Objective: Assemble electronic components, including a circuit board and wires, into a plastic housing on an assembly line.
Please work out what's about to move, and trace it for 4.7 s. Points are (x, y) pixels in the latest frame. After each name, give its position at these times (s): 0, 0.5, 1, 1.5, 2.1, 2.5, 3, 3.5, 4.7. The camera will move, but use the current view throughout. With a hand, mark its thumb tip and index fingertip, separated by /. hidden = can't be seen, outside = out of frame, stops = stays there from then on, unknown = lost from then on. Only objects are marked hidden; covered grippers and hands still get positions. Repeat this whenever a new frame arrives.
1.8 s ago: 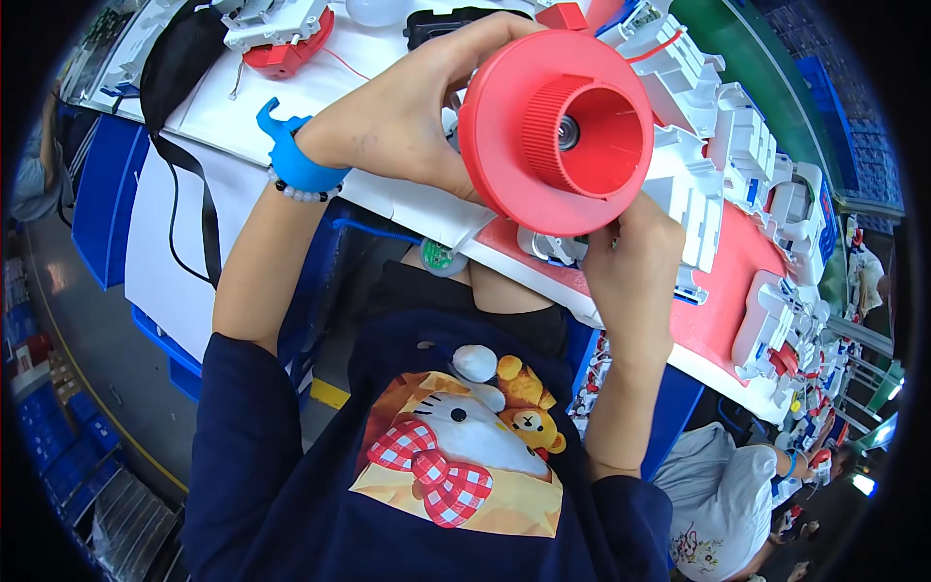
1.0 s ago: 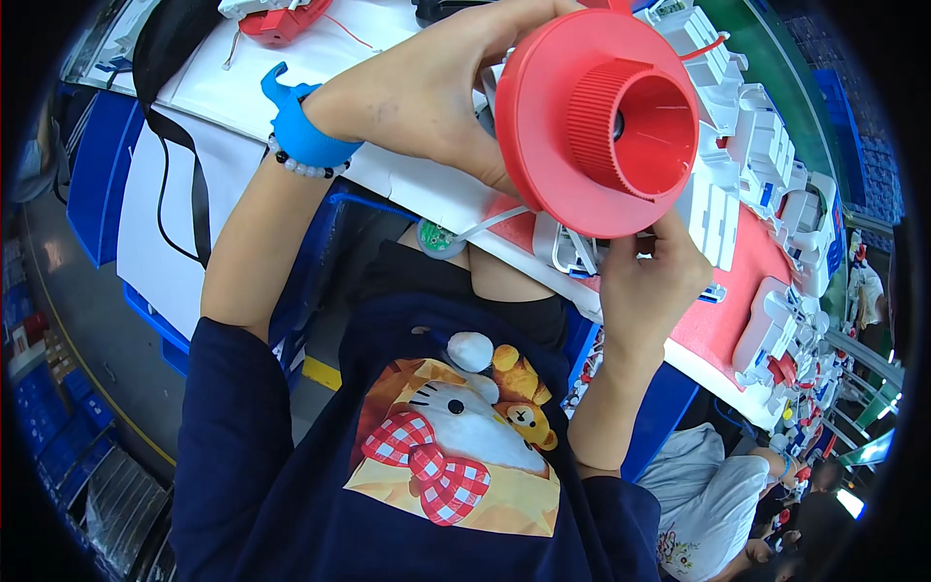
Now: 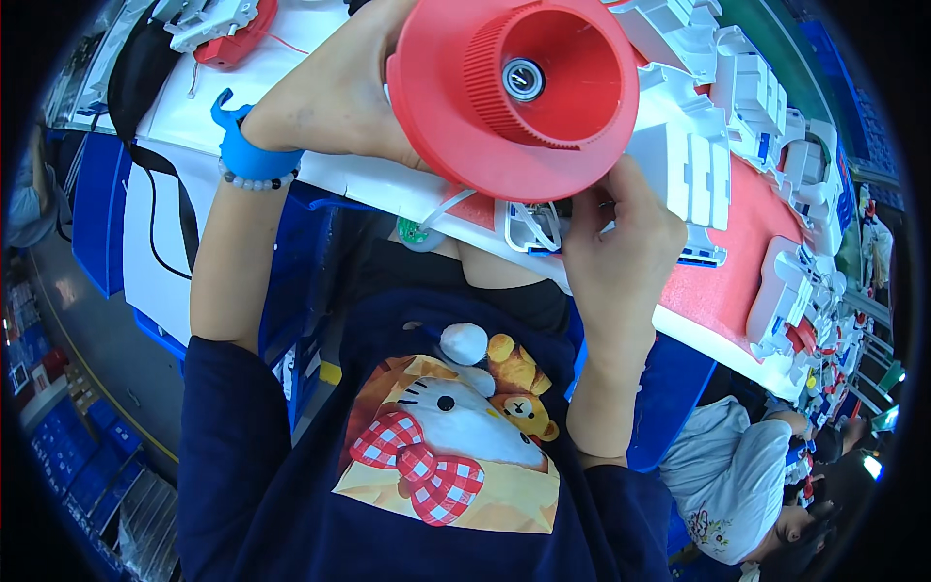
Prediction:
red horn speaker assembly: (514, 90) (513, 86) (521, 102) (506, 74) (486, 72) (481, 89) (472, 84) (472, 84) (379, 62)
white and blue housing with circuit board: (658, 182) (658, 182) (658, 182) (658, 182) (658, 182) (658, 182) (658, 182) (694, 187) (689, 172)
white light bulb with green board: (419, 231) (419, 231) (419, 231) (425, 237) (446, 239) (463, 250) (524, 261) hidden (380, 268)
left hand: (486, 182)/outside (462, 180)/(549, 12) (473, 181)/(506, 18) (469, 182)/(522, 7) (497, 169)/(481, 42) (501, 180)/(475, 57) (450, 233)/(395, 131) (496, 280)/(535, 273) (510, 177)/(488, 112)
right hand: (585, 179)/(587, 173) (585, 182)/(584, 171) (579, 185)/(577, 171) (627, 268)/(632, 220) (579, 300)/(537, 248) (594, 270)/(529, 241) (810, 250)/(829, 237) (770, 208)/(778, 167) (722, 301)/(819, 174)

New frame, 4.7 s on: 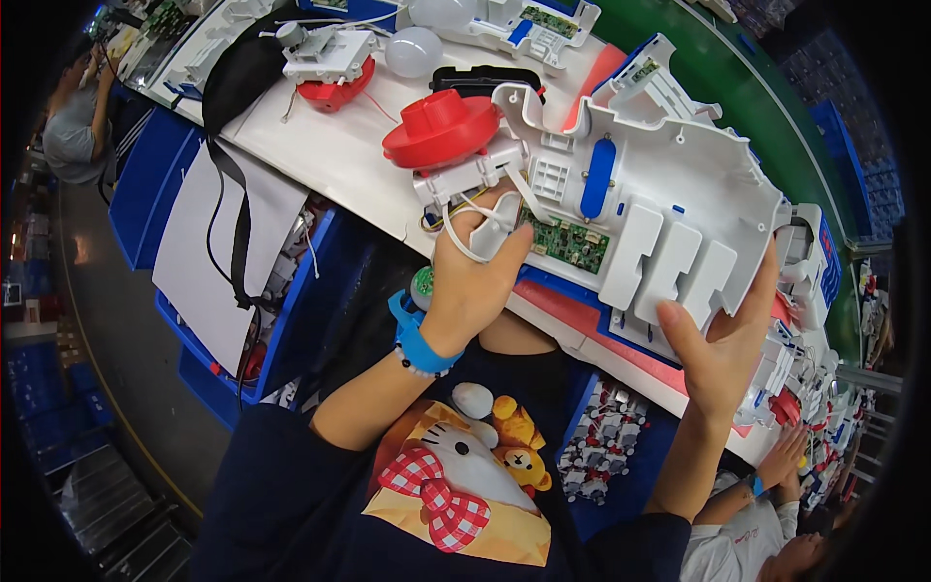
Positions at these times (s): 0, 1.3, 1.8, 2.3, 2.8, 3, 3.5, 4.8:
red horn speaker assembly: (448, 141) (456, 136) (450, 121) (434, 123) (431, 132) (428, 135) (436, 118) (429, 165)
white and blue housing with circuit board: (640, 226) (635, 267) (626, 273) (633, 283) (639, 294) (638, 295) (642, 266) (611, 319)
white light bulb with green board: (425, 285) (401, 260) (402, 242) (385, 218) (393, 214) (392, 218) (392, 229) (357, 274)
left hand: (526, 232)/(516, 188) (512, 230)/(496, 189) (505, 222)/(486, 185) (494, 224)/(471, 186) (500, 235)/(469, 193) (501, 241)/(462, 192) (497, 216)/(481, 175) (482, 310)/(474, 266)
right hand: (662, 303)/(747, 217) (585, 378)/(622, 337) (511, 265)/(563, 221) (513, 244)/(556, 216) (514, 247)/(567, 219) (511, 237)/(554, 213) (532, 299)/(575, 254) (437, 275)/(468, 274)

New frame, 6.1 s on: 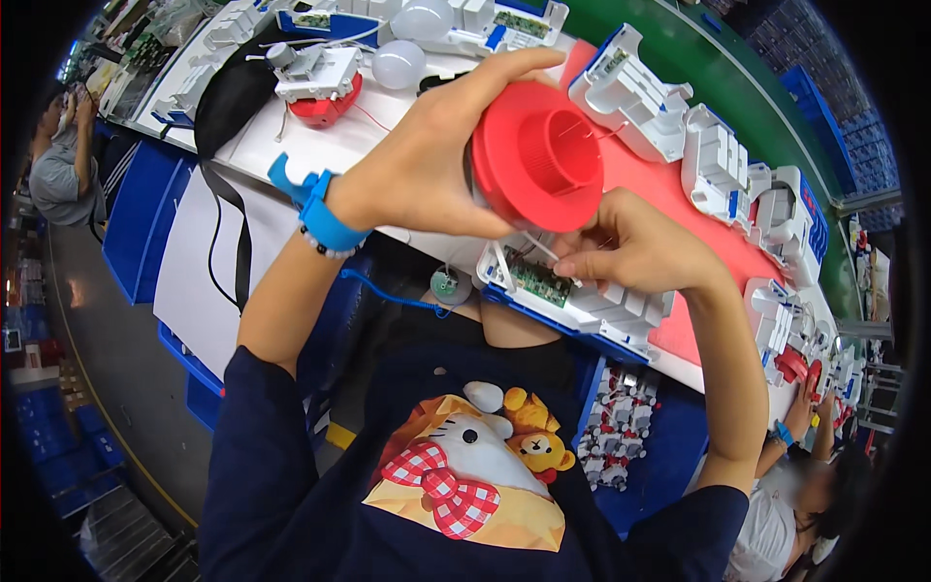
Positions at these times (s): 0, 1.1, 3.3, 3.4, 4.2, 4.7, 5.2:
red horn speaker assembly: (535, 157) (517, 160) (525, 159) (538, 146) (575, 175) (555, 175) (548, 168)
white light bulb with green board: (449, 285) (421, 255) (433, 255) (449, 259) (512, 268) (482, 258) (468, 255)
left hand: (524, 209)/(567, 59) (523, 204)/(524, 85) (529, 204)/(530, 101) (537, 197)/(535, 95) (559, 238)/(605, 127) (544, 233)/(574, 125) (542, 217)/(563, 118)
right hand: (564, 269)/(559, 263) (550, 249)/(551, 246) (558, 261)/(549, 251) (567, 258)/(566, 245) (654, 236)/(654, 236) (553, 307)/(555, 313) (562, 261)/(566, 260)

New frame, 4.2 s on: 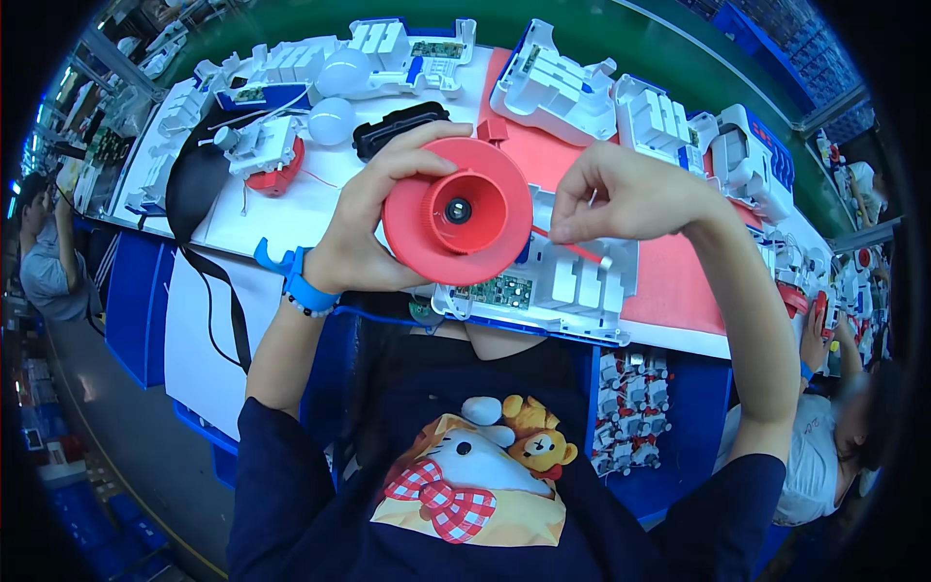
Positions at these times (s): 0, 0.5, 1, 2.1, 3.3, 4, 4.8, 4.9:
red horn speaker assembly: (457, 211) (442, 215) (440, 208) (434, 227) (442, 224) (444, 210) (455, 210) (459, 211)
white light bulb with green board: (425, 308) (400, 303) (392, 302) (396, 292) hidden (424, 285) (430, 291) (427, 296)
left hand: (463, 270)/(458, 164) (453, 267)/(439, 168) (453, 251)/(434, 162) (453, 269)/(430, 169) (458, 263)/(438, 183) (454, 263)/(436, 172) (466, 261)/(450, 170) (469, 260)/(452, 168)
right hand: (563, 239)/(567, 237) (481, 330)/(487, 334) (493, 281)/(497, 279) (497, 295)/(489, 283) (499, 306)/(494, 284) (628, 309)/(634, 285) (423, 348)/(442, 312) (415, 334)/(429, 310)

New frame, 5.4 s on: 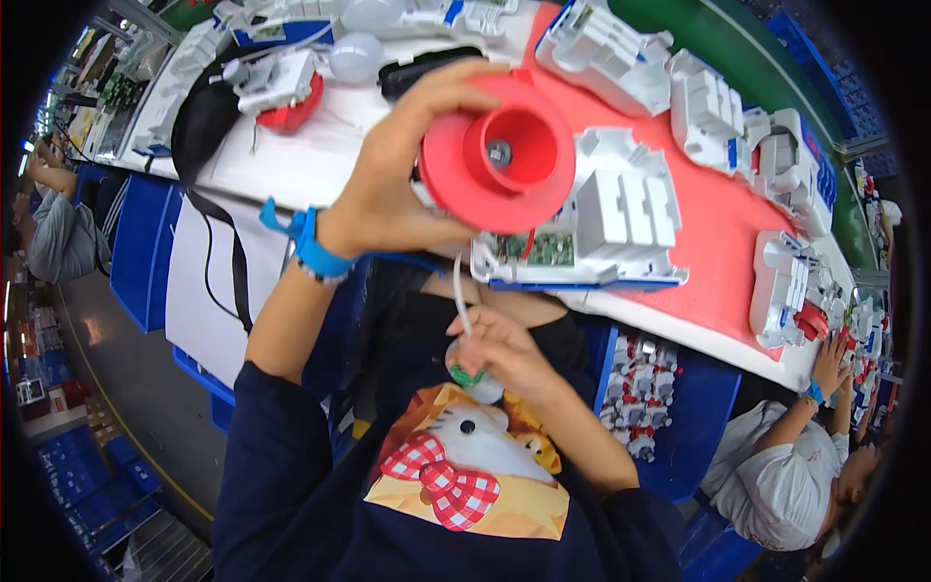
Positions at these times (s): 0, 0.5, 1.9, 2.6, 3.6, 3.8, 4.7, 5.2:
red horn speaker assembly: (498, 154) (494, 167) hidden hidden hidden hidden (889, 220) (885, 221)
white and blue housing with circuit board: (594, 215) (594, 215) (833, 249) (850, 273) (857, 279) (859, 297) (856, 290) (847, 277)
white light bulb with green board: (474, 371) (479, 374) (776, 392) (812, 317) (794, 311) (783, 315) (789, 304) (791, 297)
left hand: (491, 207)/(494, 91) (506, 219)/(498, 92) unknown
right hand: (462, 329)/(449, 325) (489, 329)/(466, 304) (819, 316)/(796, 308) (841, 283)/(830, 276) (844, 287)/(826, 271) (843, 301)/(829, 279) (839, 287)/(823, 292) (829, 278)/(812, 262)

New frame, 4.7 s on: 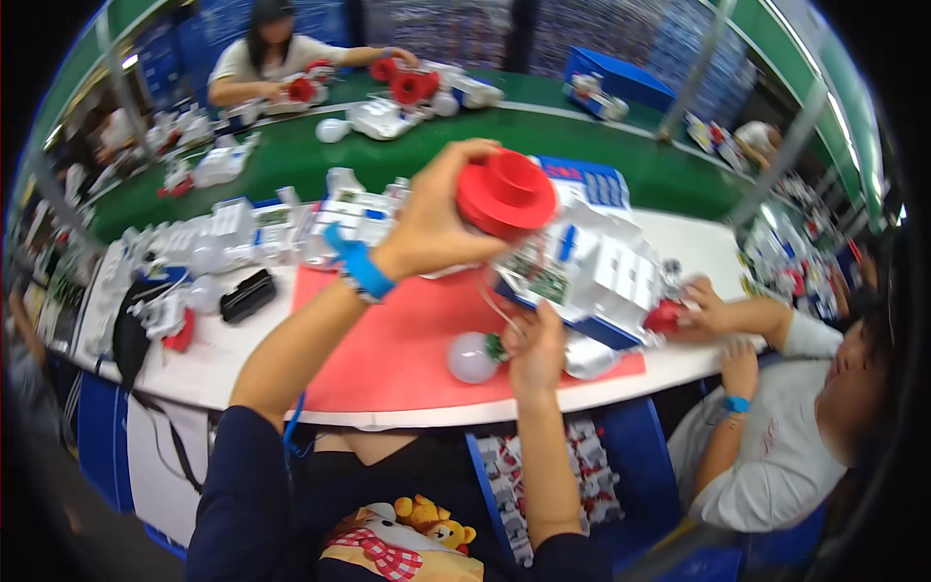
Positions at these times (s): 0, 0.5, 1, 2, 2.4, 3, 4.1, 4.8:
red horn speaker assembly: (505, 196) (534, 193) (660, 202) (694, 235) (692, 242) (666, 234) hidden hidden
white and blue housing with circuit board: (585, 276) (601, 268) (691, 273) (705, 283) (705, 290) (689, 282) hidden hidden
white light bulb with green board: (474, 356) (502, 344) (600, 347) (628, 326) (617, 314) (646, 324) hidden hidden
white housing with red horn and bulb attached: (384, 115) (384, 115) (384, 115) (384, 115) (384, 115) (384, 115) (492, 82) (499, 91)
left hand: (510, 238)/(502, 150) (541, 236)/(530, 153) (661, 231)/(661, 167) (691, 252)/(692, 208) (684, 259)/(694, 219) (664, 248)/(663, 220) (286, 331)/(272, 305) (313, 382)/(288, 332)
right hand: (548, 296)/(526, 317) (556, 292)/(528, 295) (654, 283)/(634, 281) (686, 290)/(669, 293) (678, 291)/(664, 289) (668, 332)/(675, 320) (522, 112)/(521, 96) (512, 112)/(494, 89)

